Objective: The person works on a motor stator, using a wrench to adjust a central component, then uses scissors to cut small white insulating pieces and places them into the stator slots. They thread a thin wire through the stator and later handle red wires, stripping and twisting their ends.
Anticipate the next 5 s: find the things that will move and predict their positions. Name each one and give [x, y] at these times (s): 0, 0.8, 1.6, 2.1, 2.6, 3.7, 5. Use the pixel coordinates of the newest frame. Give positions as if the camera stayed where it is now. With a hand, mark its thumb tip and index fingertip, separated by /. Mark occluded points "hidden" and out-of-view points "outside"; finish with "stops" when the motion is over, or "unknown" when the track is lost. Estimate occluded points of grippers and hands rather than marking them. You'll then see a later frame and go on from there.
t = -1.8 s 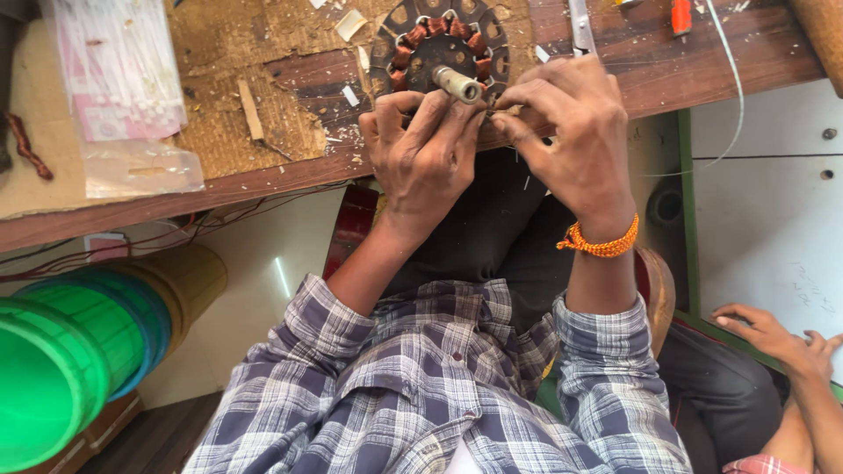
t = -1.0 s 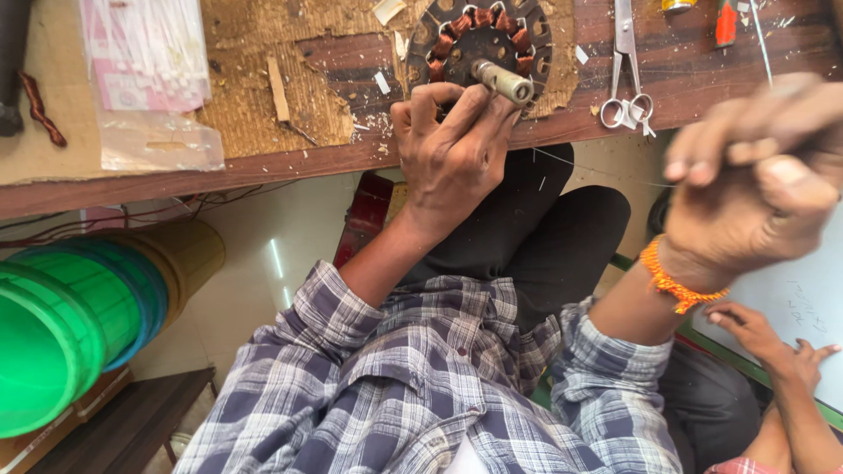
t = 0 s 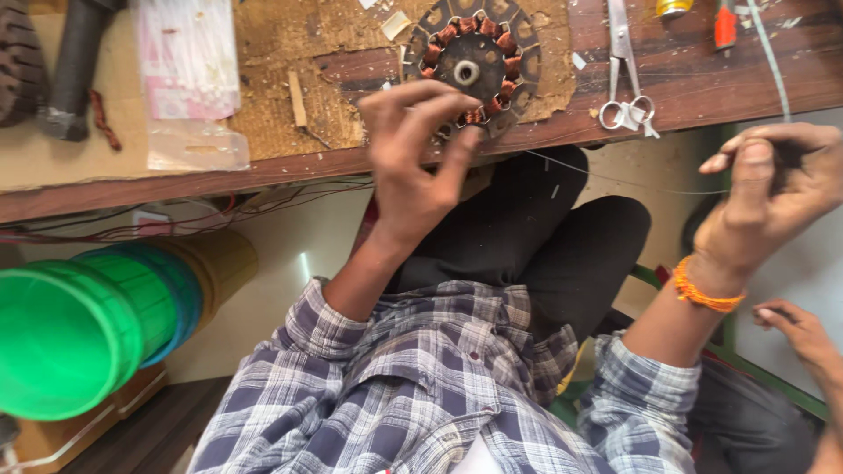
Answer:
motor stator with copper coils: [469, 68] [487, 71] [450, 98] [458, 95] stops
steel scissors: [623, 68] [679, 55] [541, 314] [542, 293] [544, 293] [511, 266] [477, 257]
thin pale wire: [645, 187] [605, 187] stops
left hand: [470, 129]/[466, 105] [489, 100]/[497, 64] [405, 96]/[411, 65] [415, 151]/[412, 145] [435, 152]/[416, 159] [410, 191]/[409, 197] [412, 197]/[412, 199]
right hand: [756, 139]/[759, 146] [665, 73]/[669, 43] [566, 289]/[556, 283] [548, 266]/[569, 247] [547, 264]/[570, 244] [507, 255]/[507, 240] [458, 209]/[493, 206]

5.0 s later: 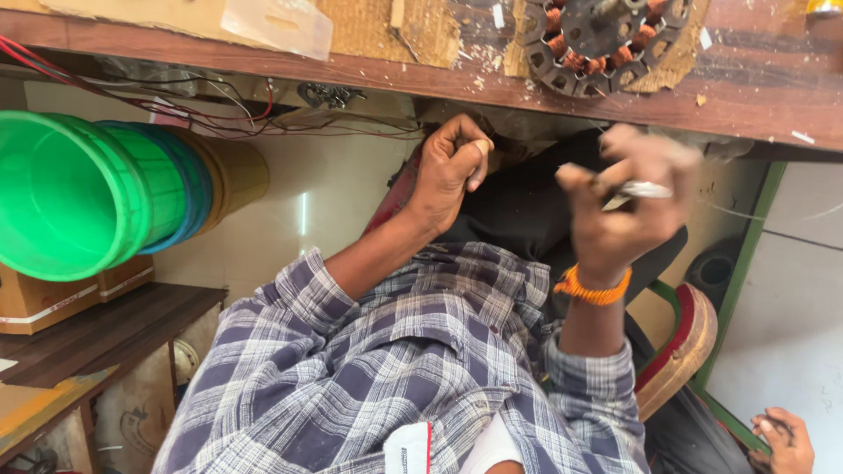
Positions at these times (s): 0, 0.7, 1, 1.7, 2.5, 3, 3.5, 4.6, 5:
steel scissors: [635, 192] [576, 164] [656, 170] [564, 158] [567, 150] hidden hidden outside outside
red test lead with green tape: hidden hidden hidden hidden hidden hidden hidden [214, 127] [317, 190]
plain red test lead: hidden hidden hidden hidden hidden hidden hidden [167, 125] [396, 187]
left hand: [486, 145]/[485, 148] [550, 132]/[570, 129] [536, 133]/[551, 137] [536, 143]/[546, 148] [528, 156]/[536, 164] [510, 205]/[519, 200] [212, 130]/[152, 123] [212, 99]/[261, 112] [196, 144]/[223, 185]
right hand: [563, 158]/[602, 164] [563, 143]/[576, 145] [638, 145]/[638, 149] [579, 155]/[567, 131] [573, 151]/[569, 133] unknown

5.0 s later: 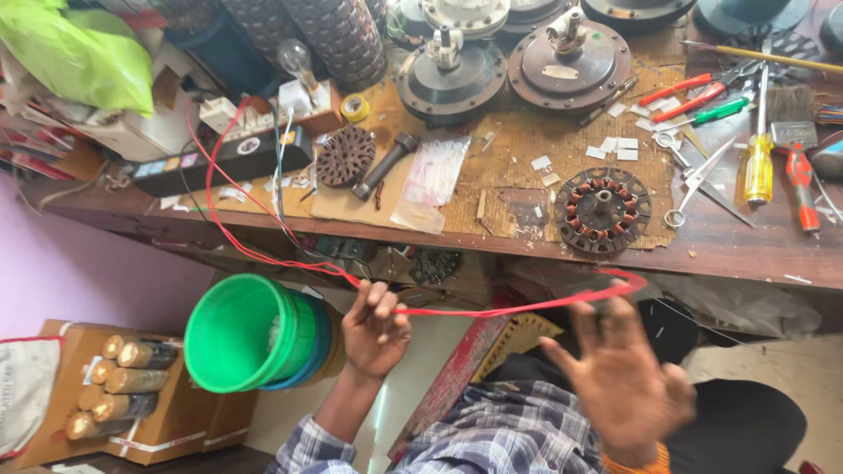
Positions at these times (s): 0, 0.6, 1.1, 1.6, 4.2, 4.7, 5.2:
red test lead with green tape: [421, 312] [490, 331] [539, 363] [628, 464] hidden hidden [515, 432]
plain red test lead: [474, 315] [531, 371] [591, 393] outside hidden hidden outside
left hand: [360, 279]/[370, 299] [405, 269]/[412, 294] [377, 282]/[388, 285] [398, 332]/[392, 332] unknown
right hand: [672, 378]/[621, 306] [654, 364]/[585, 294] outside outside unknown

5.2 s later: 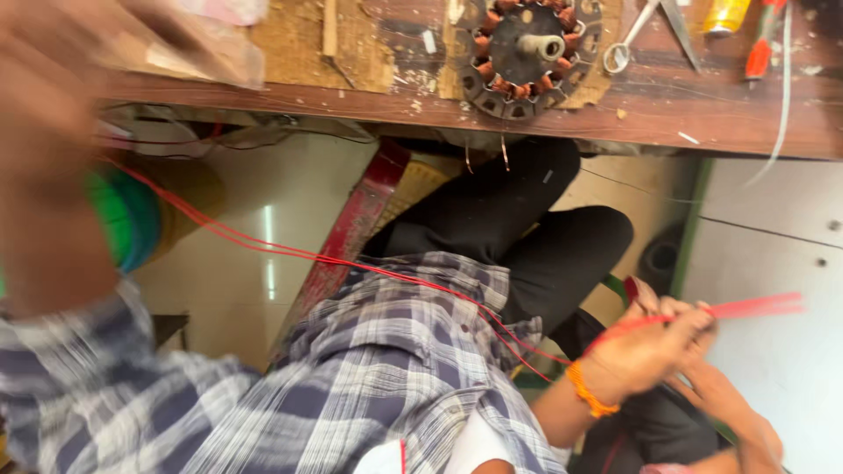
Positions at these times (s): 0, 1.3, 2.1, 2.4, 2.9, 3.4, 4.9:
red test lead with green tape: [395, 274] [390, 304] [397, 269] [402, 269] [406, 265] [416, 255] [427, 208]
plain red test lead: [461, 298] [533, 344] [513, 294] [509, 263] [508, 268] [493, 273] [483, 273]
left hand: [283, 116]/[295, 76] [380, 169]/[404, 150] [378, 162]/[404, 143] [379, 165]/[401, 144] [382, 159]/[399, 143] [379, 164]/[398, 146] [364, 155]/[403, 136]
right hand: [647, 361]/[648, 332] [677, 299]/[672, 300] [571, 194]/[574, 191] [548, 165]/[552, 163] [537, 161]/[541, 157] [529, 160]/[534, 157] [524, 166]/[527, 160]

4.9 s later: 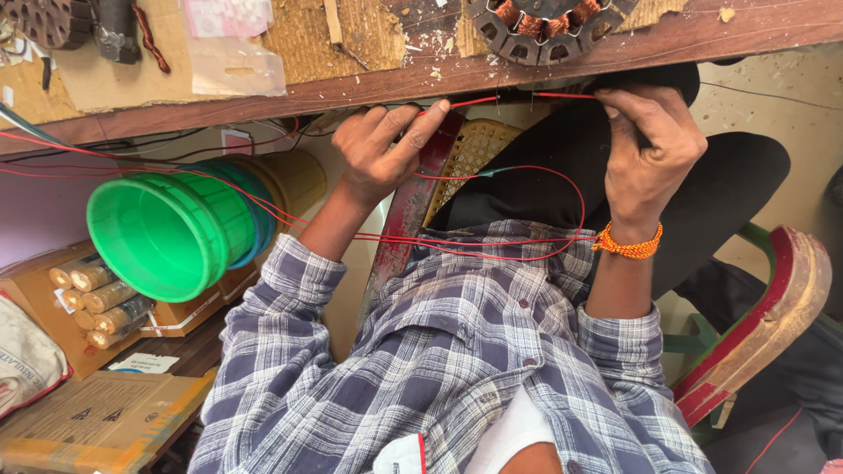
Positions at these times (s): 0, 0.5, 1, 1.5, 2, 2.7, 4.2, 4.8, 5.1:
plain red test lead: [560, 238] [562, 239] [567, 241] [567, 242] [567, 244] [595, 244] [579, 243] [580, 248] [570, 247]
right hand: [606, 101]/[607, 94] [608, 101]/[607, 96] [665, 91]/[674, 77] [646, 92]/[650, 80] [628, 101]/[629, 89] [678, 98]/[681, 90] [625, 88]/[632, 78] [691, 79]/[689, 68] [651, 74]/[658, 66]

